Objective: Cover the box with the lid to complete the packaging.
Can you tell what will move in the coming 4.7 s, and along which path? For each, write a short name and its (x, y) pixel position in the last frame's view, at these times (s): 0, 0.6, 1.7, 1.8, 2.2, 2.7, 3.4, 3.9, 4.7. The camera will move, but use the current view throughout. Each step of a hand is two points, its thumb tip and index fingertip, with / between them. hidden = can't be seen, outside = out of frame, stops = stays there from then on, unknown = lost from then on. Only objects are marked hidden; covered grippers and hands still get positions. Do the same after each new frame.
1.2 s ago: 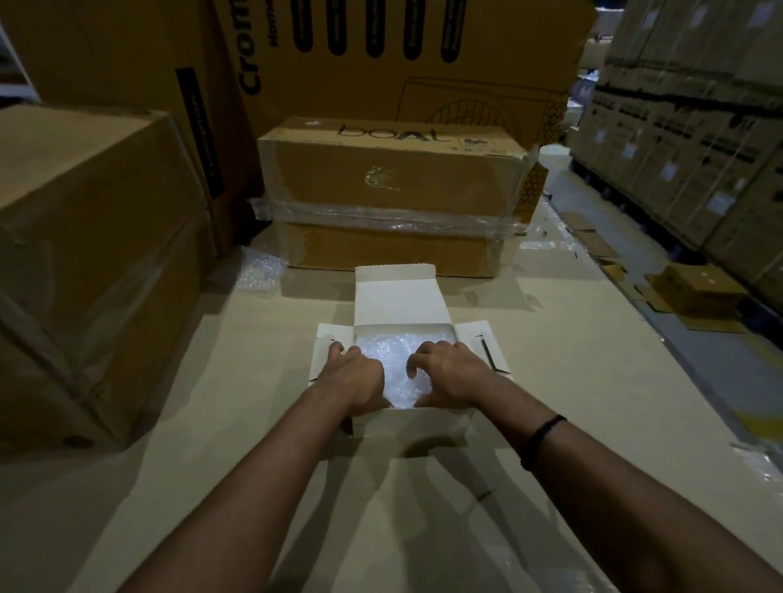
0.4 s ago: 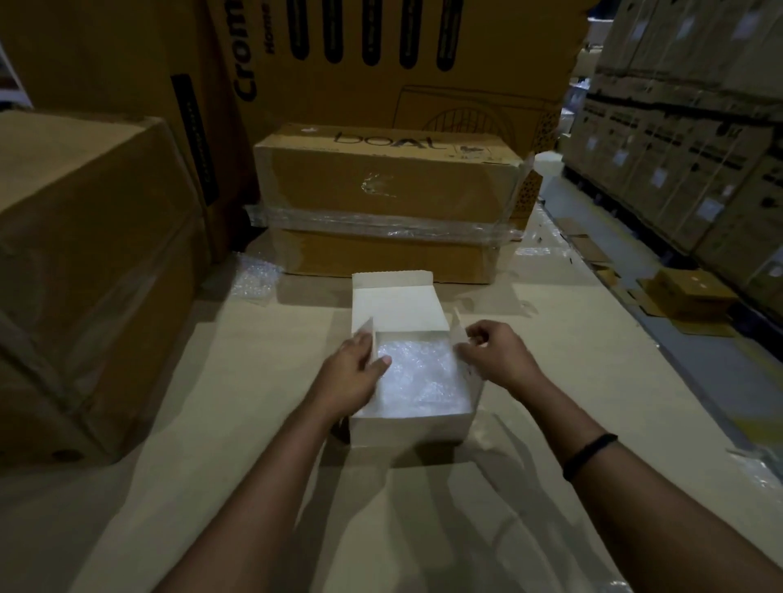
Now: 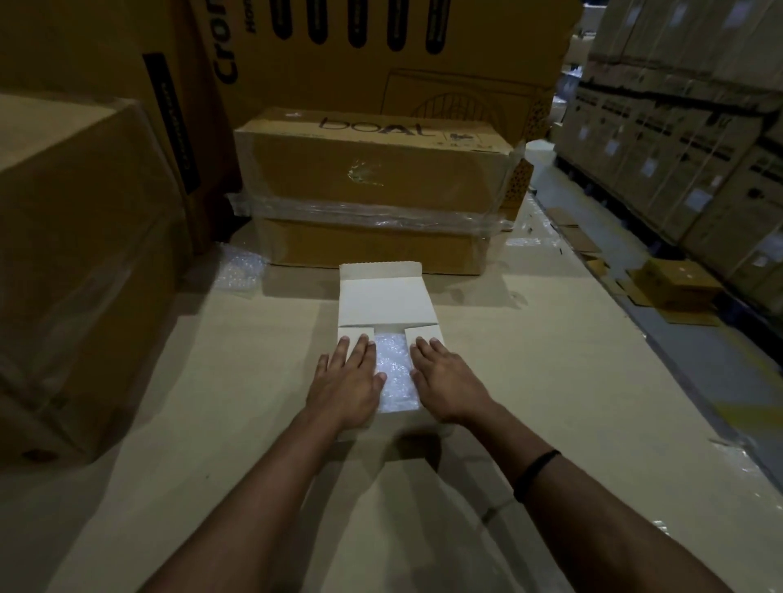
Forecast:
small white cardboard box: (393, 379) (393, 380) (396, 373) (395, 369) (394, 377) (394, 379) (392, 378) (392, 370) (390, 320)
left hand: (382, 368)/(369, 336) (368, 381)/(361, 347) (334, 312)/(309, 291) (338, 301)/(314, 272) (342, 389)/(337, 368) (345, 365)/(340, 348) (365, 380)/(364, 357) (341, 408)/(345, 367) (357, 356)/(355, 333)
right hand: (413, 366)/(415, 344) (419, 384)/(411, 371) (438, 276)/(435, 265) (441, 297)/(439, 282) (434, 387)/(431, 364) (430, 371)/(427, 352) (400, 395)/(404, 366) (417, 409)/(429, 361) (410, 357)/(420, 325)

